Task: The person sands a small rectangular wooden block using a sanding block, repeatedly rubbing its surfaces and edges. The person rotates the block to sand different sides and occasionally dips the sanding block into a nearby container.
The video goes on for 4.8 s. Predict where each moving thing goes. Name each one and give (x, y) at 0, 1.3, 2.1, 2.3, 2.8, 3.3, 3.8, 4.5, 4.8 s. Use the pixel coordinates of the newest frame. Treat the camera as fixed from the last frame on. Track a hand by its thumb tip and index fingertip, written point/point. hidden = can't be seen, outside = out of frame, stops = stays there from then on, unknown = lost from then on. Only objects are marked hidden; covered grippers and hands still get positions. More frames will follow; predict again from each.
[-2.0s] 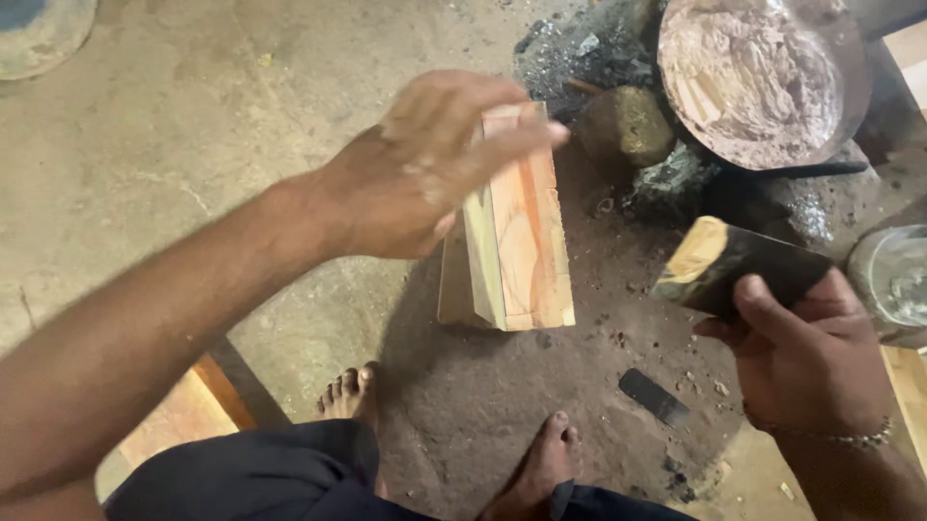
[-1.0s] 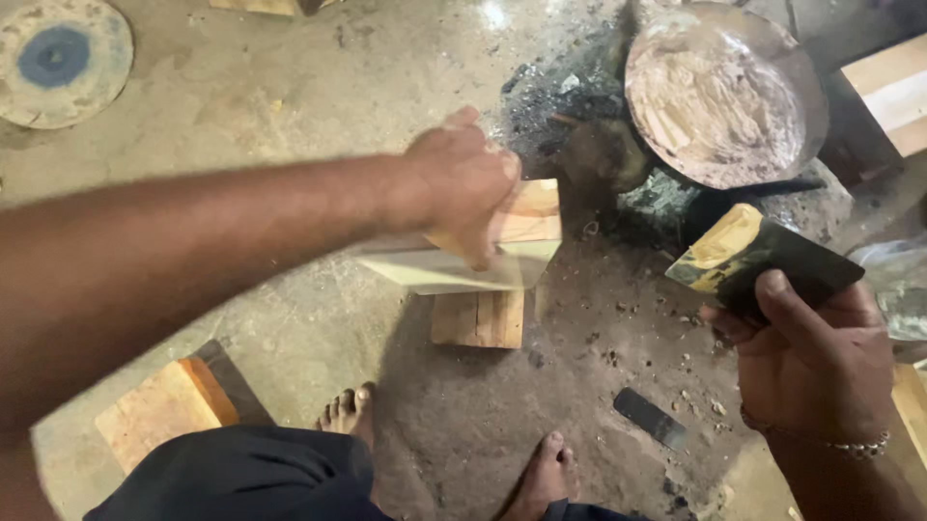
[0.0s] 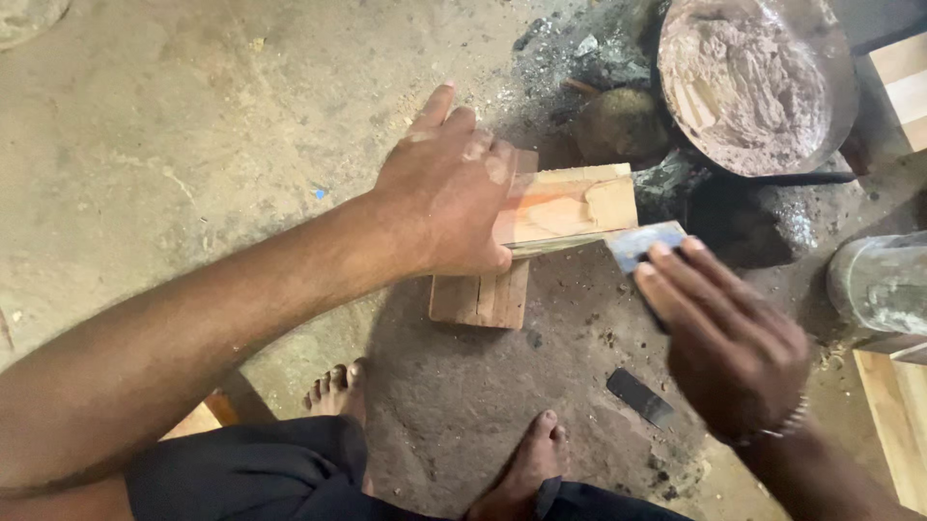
light rectangular wooden box: (529, 211) (537, 212) (520, 180) (521, 183) (533, 192) (524, 182) (535, 184) stops
dark flat metal scraper: (659, 260) (785, 238) (638, 194) (615, 177) (631, 204) (695, 160) (618, 105) (619, 214) (613, 228)
left hand: (487, 258)/(483, 157) (433, 305)/(435, 140) (463, 254)/(441, 198) (455, 265)/(437, 201) (467, 268)/(438, 209) (496, 282)/(441, 221) (493, 289)/(455, 208) stops
right hand: (669, 272)/(645, 267) (798, 253)/(775, 238) (649, 225)/(650, 211) (620, 215)/(609, 195) (632, 235)/(622, 216) (682, 149)/(692, 136) (634, 111)/(623, 90) (603, 198)/(615, 182) (616, 239)/(621, 218)

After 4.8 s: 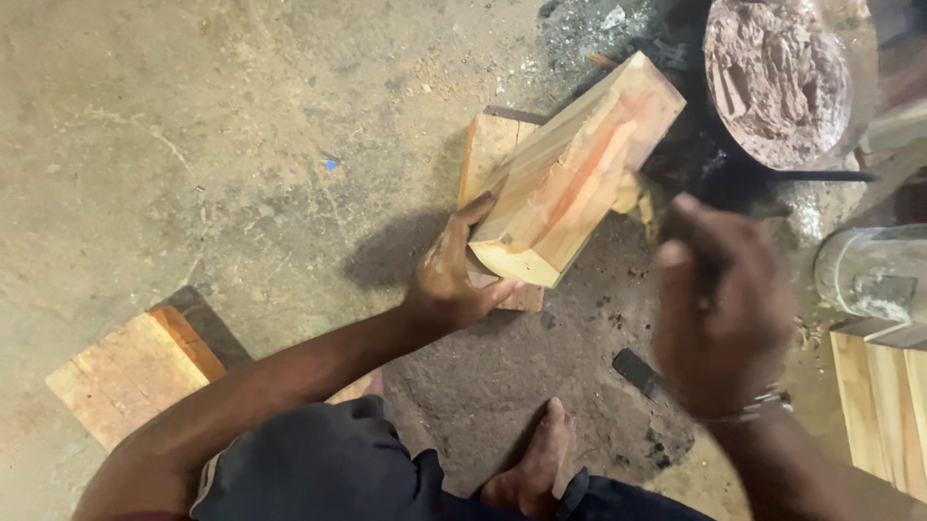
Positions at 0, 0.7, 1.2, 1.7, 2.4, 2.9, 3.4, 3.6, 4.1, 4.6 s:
light rectangular wooden box: (575, 171) (576, 173) (579, 170) (578, 171) (581, 171) (586, 163) (521, 214) (511, 235) (505, 238) (501, 231)
dark flat metal scraper: (678, 229) (620, 221) (589, 285) (611, 246) (700, 278) (857, 278) (818, 286) (772, 276) (638, 236) (592, 136)
left hand: (517, 284)/(485, 198) (513, 280)/(486, 197) (512, 285)/(481, 203) (513, 282)/(483, 202) (522, 285)/(478, 210) (497, 240)/(494, 167) (497, 248)/(543, 267) (481, 283)/(527, 303) (503, 213)/(484, 183) (507, 210)/(487, 186)
right hand: (682, 240)/(687, 219) (624, 233)/(611, 212) (586, 299)/(583, 291) (606, 253)/(599, 239) (717, 279)/(709, 268) (871, 294)/(867, 258) (838, 301)/(849, 282) (792, 286)/(806, 278) (646, 250)/(643, 230) (600, 168)/(598, 139)

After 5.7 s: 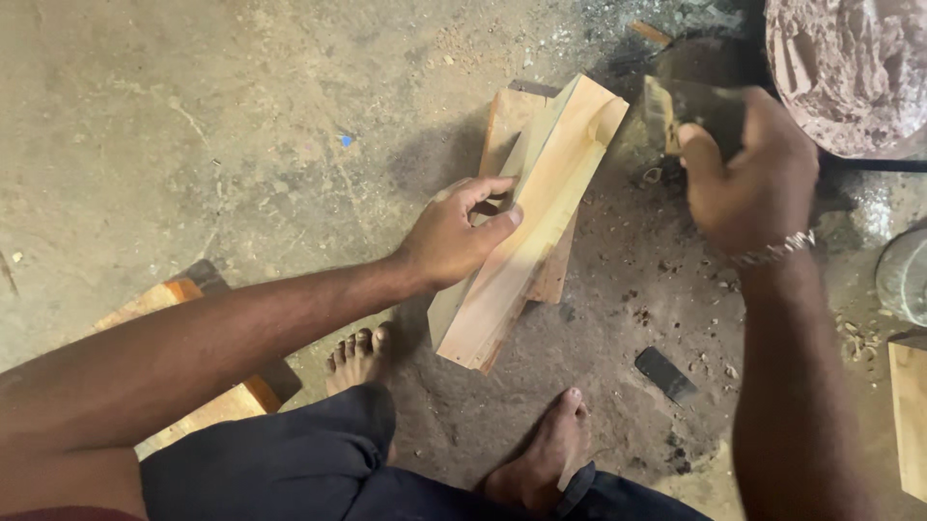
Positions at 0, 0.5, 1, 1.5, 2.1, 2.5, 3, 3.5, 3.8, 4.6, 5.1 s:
light rectangular wooden box: (527, 224) (525, 226) (531, 228) (532, 218) (530, 214) (543, 176) (542, 180) (549, 177) (550, 178) (541, 180) (547, 188)
dark flat metal scraper: (695, 119) (640, 107) (577, 253) (670, 223) (644, 227) (590, 214) (571, 296) (566, 256) (544, 324) (542, 287) (562, 349)
left hand: (516, 217)/(508, 183) (513, 224)/(512, 189) (511, 227)/(511, 194) (469, 294)/(469, 221) (476, 334)/(449, 273) (494, 323)/(465, 245) (465, 322)/(464, 253) (476, 277)/(481, 253) (476, 278)/(479, 258) (494, 237)/(488, 237) (496, 242)/(483, 242)
right hand: (695, 123)/(712, 98) (662, 113)/(647, 92) (605, 288)/(563, 252) (667, 234)/(673, 210) (645, 240)/(660, 234) (591, 238)/(588, 221) (571, 309)/(561, 293) (571, 274)/(548, 245) (549, 362)/(538, 333) (540, 304)/(524, 280) (592, 363)/(585, 352)

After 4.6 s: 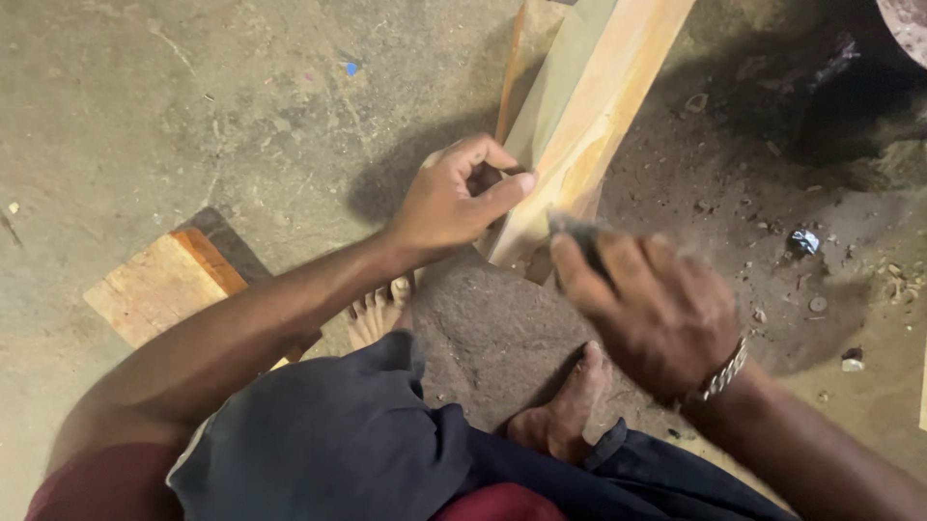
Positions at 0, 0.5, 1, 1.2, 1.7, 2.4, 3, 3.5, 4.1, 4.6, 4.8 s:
light rectangular wooden box: (587, 116) (593, 125) (590, 133) (586, 125) (527, 154) (564, 152) (536, 165) (558, 157) (581, 148) stops
dark flat metal scraper: (582, 243) (599, 312) (760, 303) (787, 303) (809, 285) (734, 189) (691, 124) (784, 124) (757, 41) (594, 222) (643, 203)
left hand: (528, 184)/(518, 183) (529, 189)/(513, 189) (508, 152)/(591, 216) (535, 145)/(574, 198) (557, 188)/(551, 108) (517, 258)/(492, 142) (440, 280)/(421, 199) (475, 272)/(449, 206) (491, 276)/(471, 201) stops
right hand: (578, 262)/(562, 235) (633, 328)/(626, 316) (792, 305)/(780, 288) (813, 316)/(803, 299) (824, 305)/(845, 288) (738, 206)/(739, 181) (674, 157)/(677, 137) (782, 146)/(803, 143) (783, 43)/(772, 25) (601, 251)/(587, 226) (675, 198)/(668, 188)

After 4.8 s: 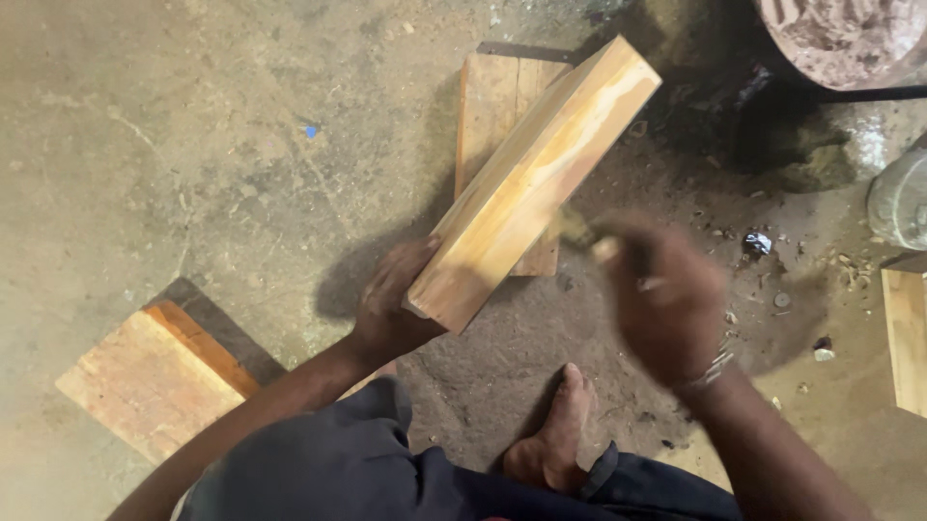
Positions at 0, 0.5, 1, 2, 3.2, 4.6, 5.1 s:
light rectangular wooden box: (530, 184) (539, 157) (543, 165) (543, 168) (544, 163) (538, 172) (515, 202)
dark flat metal scraper: (587, 236) (571, 209) (605, 152) (547, 304) (513, 345) (784, 249) (852, 40)
left hand: (466, 310)/(434, 246) (474, 295)/(443, 227) (476, 293)/(443, 231) (474, 302)/(442, 232) (475, 303)/(440, 235) (462, 292)/(435, 233) (450, 296)/(421, 243)
right hand: (614, 228)/(606, 220) (553, 228)/(555, 216) (625, 175)/(615, 156) (536, 328)/(545, 315) (503, 382)/(501, 354) (803, 254)/(798, 229) (879, 66)/(862, 39)

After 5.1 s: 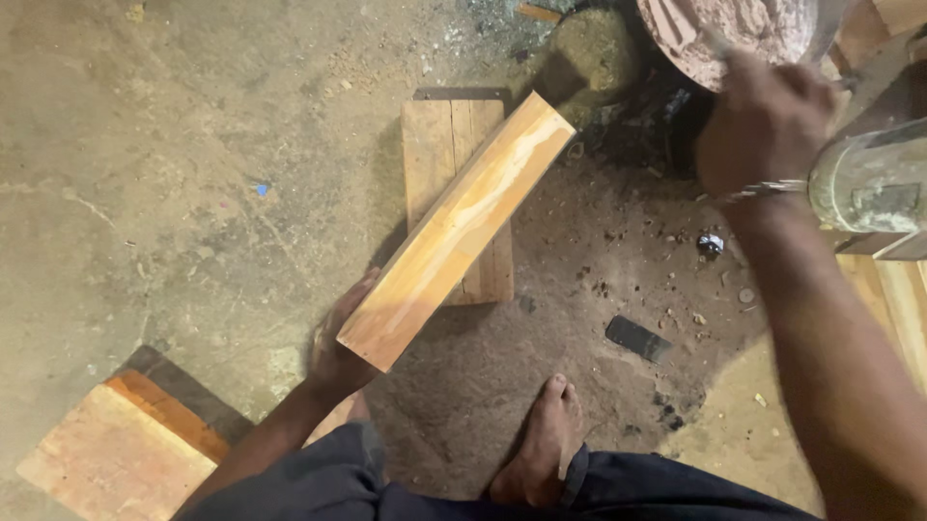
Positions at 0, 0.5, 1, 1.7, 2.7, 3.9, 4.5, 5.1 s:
light rectangular wooden box: (455, 232) (459, 225) (459, 226) (455, 238) (459, 236) (432, 186) (463, 239) (515, 257)
dark flat metal scraper: (724, 55) (698, 85) (703, 92) outside outside hidden (822, 107) (786, 113)
left hand: (405, 327)/(368, 280) (410, 323)/(373, 275) (409, 323)/(372, 273) (401, 331)/(369, 279) (400, 317)/(374, 268) (387, 275)/(360, 177) (419, 260)/(517, 240) (487, 269)/(522, 247)
right hand: (751, 75)/(731, 54) (700, 112)/(689, 99) (708, 107)/(711, 100) outside outside (707, 117)/(710, 90) (800, 140)/(827, 100) (755, 147)/(788, 84)

